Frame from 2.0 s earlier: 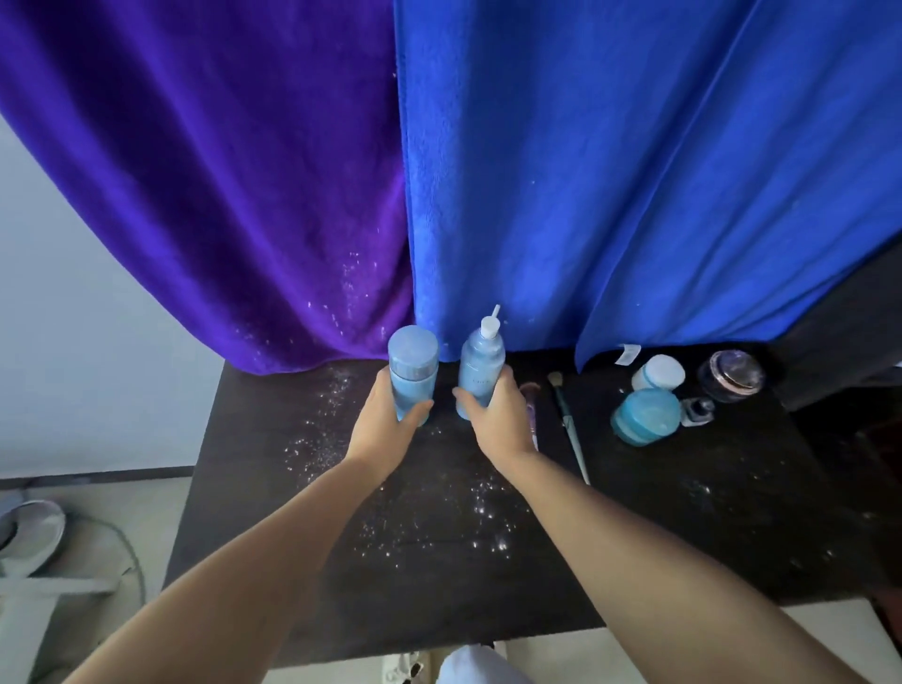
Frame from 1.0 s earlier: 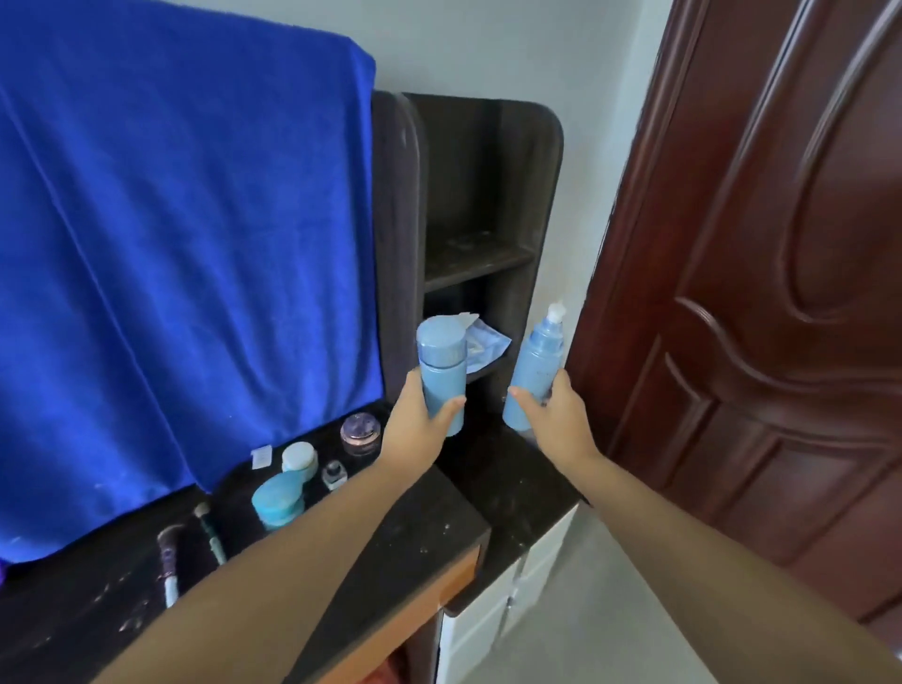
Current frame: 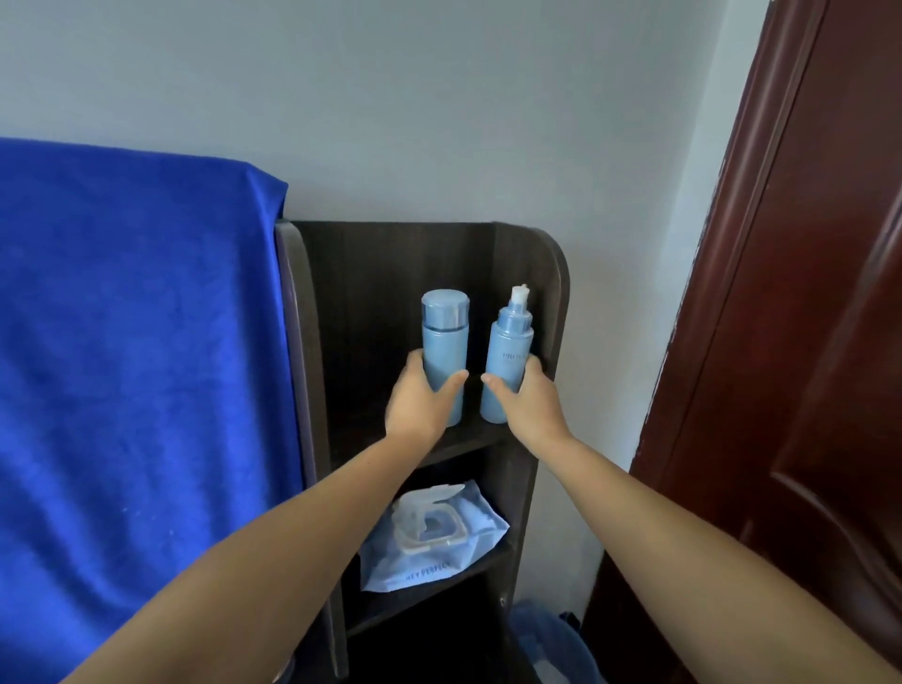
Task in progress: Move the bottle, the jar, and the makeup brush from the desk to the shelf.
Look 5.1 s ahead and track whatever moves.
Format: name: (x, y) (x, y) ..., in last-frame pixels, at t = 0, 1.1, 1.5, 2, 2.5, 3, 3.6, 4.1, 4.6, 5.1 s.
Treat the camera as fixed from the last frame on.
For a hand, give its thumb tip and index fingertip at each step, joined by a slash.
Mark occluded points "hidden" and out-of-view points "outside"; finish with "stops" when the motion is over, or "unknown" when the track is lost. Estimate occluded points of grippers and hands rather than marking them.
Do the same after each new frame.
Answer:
light blue capped bottle: (445, 355) (441, 336) stops
light blue pump bottle: (506, 358) (476, 335) stops
teal jar: outside outside outside outside outside (423, 493) (406, 380) stops
small square bottle with black cap: outside outside outside outside outside (485, 445) (469, 392) stops
left hand: (465, 369)/(434, 349) (452, 367)/(410, 341) (353, 604)/(343, 562) outside outside (450, 525)/(404, 445) (426, 385)/(374, 358) (398, 470)/(383, 427) outside outside
right hand: (482, 372)/(505, 358) (464, 383)/(493, 360) (406, 554)/(401, 534) outside outside (473, 463)/(480, 434) (469, 399)/(474, 387) (416, 454)/(406, 441) outside outside

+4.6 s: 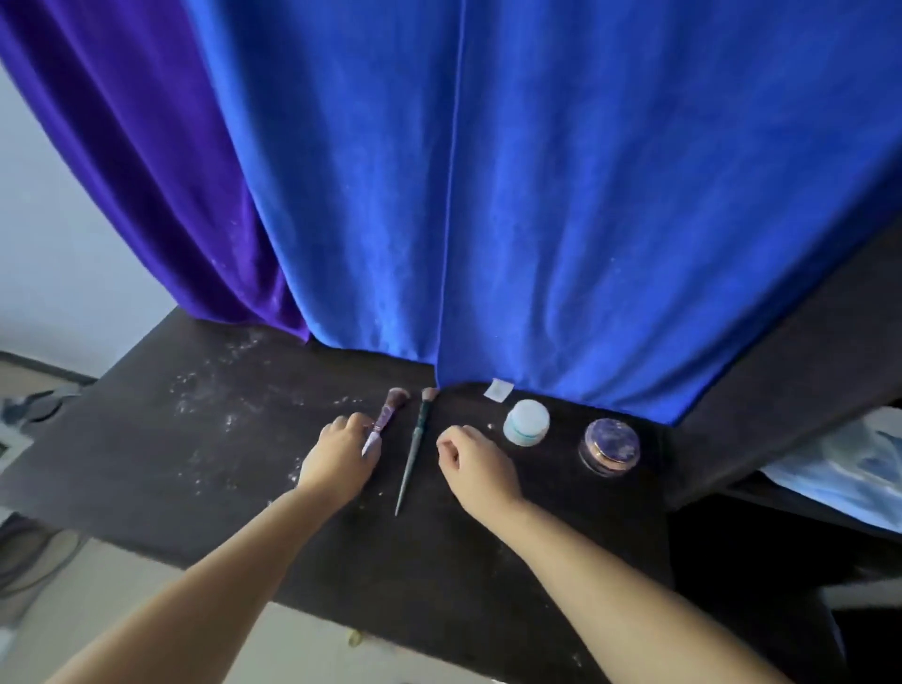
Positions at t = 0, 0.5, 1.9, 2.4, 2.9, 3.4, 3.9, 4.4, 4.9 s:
white-handled makeup brush: (378, 427) (397, 396) hidden outside stops
green makeup brush: (414, 446) (448, 419) outside outside stops
white jar with blue band: (526, 423) (526, 423) (526, 423) (526, 423) (539, 425) outside outside outside outside
glass jar with rose-gold lid: (609, 447) (609, 447) (609, 447) (613, 447) (595, 446) outside outside outside outside
left hand: (377, 434)/(368, 423) (392, 408)/(378, 416) outside (532, 413)/(514, 395) (552, 433)/(538, 397) outside outside outside (799, 420)/(769, 413)
right hand: (443, 445)/(441, 443) (441, 411)/(450, 401) outside (628, 466)/(630, 441) (578, 457)/(612, 421) outside outside outside (846, 442)/(858, 460)

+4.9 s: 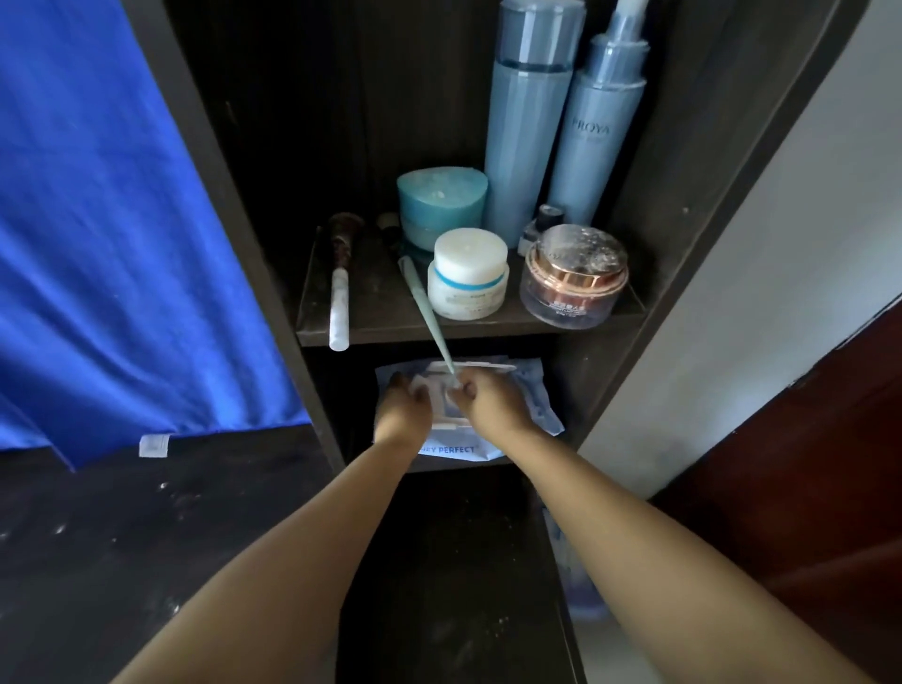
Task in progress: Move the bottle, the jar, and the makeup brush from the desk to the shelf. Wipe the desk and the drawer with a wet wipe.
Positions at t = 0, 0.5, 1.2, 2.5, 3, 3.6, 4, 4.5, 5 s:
white wet wipe: hidden (480, 384) (289, 665) (85, 643) (87, 627) (92, 628) (246, 468) (308, 446) (326, 440)
left hand: (416, 384)/(406, 384) (421, 383)/(409, 373) (240, 654)/(252, 670) outside/(40, 647) (6, 682)/(28, 641) (10, 681)/(28, 647) stops
right hand: (451, 391)/(458, 404) (499, 357)/(494, 368) (300, 579)/(296, 571) outside/(71, 650) outside/(68, 637) outside/(81, 641) (201, 501)/(240, 460) (259, 461)/(300, 432) (290, 458)/(324, 426)

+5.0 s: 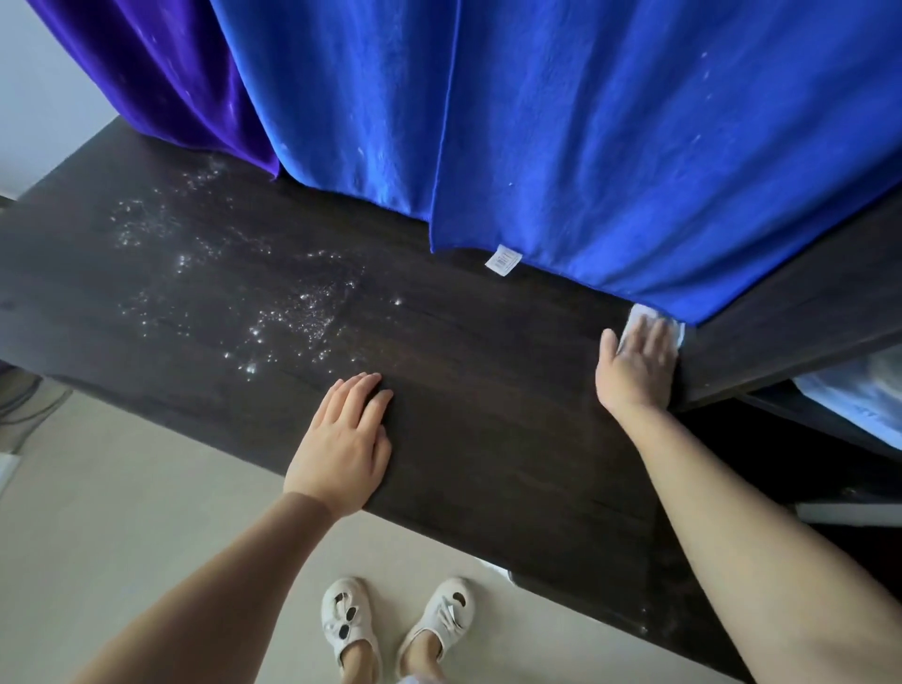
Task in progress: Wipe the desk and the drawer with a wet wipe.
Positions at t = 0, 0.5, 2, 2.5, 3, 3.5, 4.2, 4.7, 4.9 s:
white wet wipe: (653, 333) (512, 364) (415, 362) (515, 399) (473, 337) (334, 293) (448, 272) (223, 259) (358, 345)
left hand: (379, 424)/(376, 397) (376, 425)/(375, 391) (160, 341)/(180, 311) (160, 340)/(184, 321) (157, 343)/(181, 324) (152, 341)/(170, 323) (157, 345)/(176, 324) (27, 281)/(66, 261) outside/(10, 238)
right hand: (606, 334)/(646, 315) (509, 413)/(507, 365) (359, 365)/(420, 357) (465, 387)/(521, 385) (428, 352)/(474, 330) (301, 330)/(334, 286) (409, 290)/(449, 266) (186, 298)/(239, 260) (315, 332)/(373, 338)

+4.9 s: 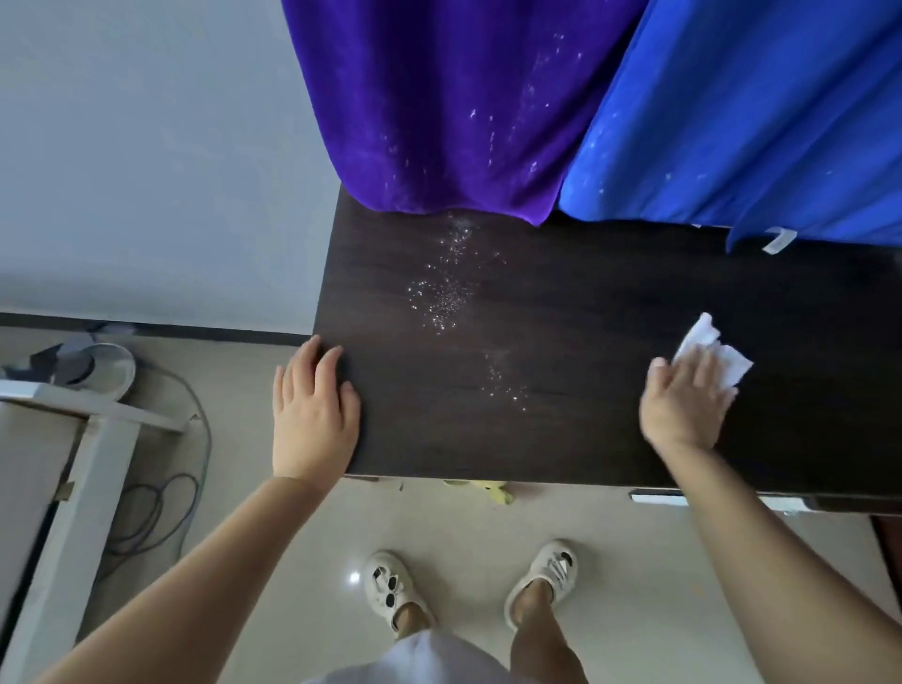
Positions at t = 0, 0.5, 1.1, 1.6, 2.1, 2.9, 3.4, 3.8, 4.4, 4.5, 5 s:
white wet wipe: (710, 355) (581, 357) (481, 344) (399, 286) (334, 231) (350, 250) (500, 423) (726, 472) outside outside outside
left hand: (346, 382)/(337, 359) (323, 370)/(323, 336) (290, 339)/(334, 338) (303, 343)/(313, 330) (315, 346)/(314, 327) (289, 341)/(288, 321) (369, 413)/(366, 388) (564, 459)/(547, 437) outside outside outside
right hand: (661, 356)/(698, 345) (547, 394)/(569, 356) (457, 388)/(472, 345) (394, 334)/(395, 286) (316, 279)/(326, 231) (341, 297)/(339, 250) (501, 472)/(486, 431) (766, 529)/(714, 456) outside outside outside

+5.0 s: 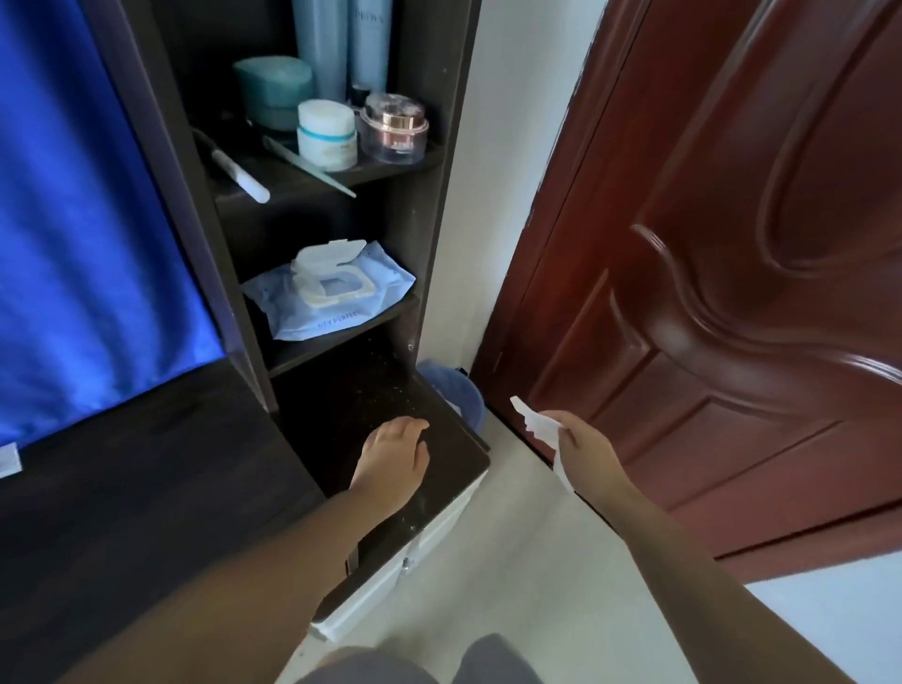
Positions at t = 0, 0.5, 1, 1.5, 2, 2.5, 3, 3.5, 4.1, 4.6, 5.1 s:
white wet wipe: (544, 432) (468, 405) (417, 447) (419, 423) (401, 404) (373, 439) (459, 443) (404, 386) (333, 413) (332, 410) (279, 395)
left hand: (422, 434)/(425, 415) (396, 455)/(383, 442) (375, 490)/(350, 488) (374, 505)/(358, 497) (375, 503)/(358, 493) (338, 499)/(324, 487) (362, 496)/(344, 485) stops
right hand: (554, 429)/(530, 424) (471, 400)/(452, 402) (426, 451)/(409, 432) (430, 423)/(411, 408) (405, 433)/(389, 405) (390, 464)/(365, 443) (467, 473)/(454, 451) (394, 414)/(394, 387) (346, 441)/(330, 413) (345, 441)/(328, 414) (295, 410)/(272, 395)

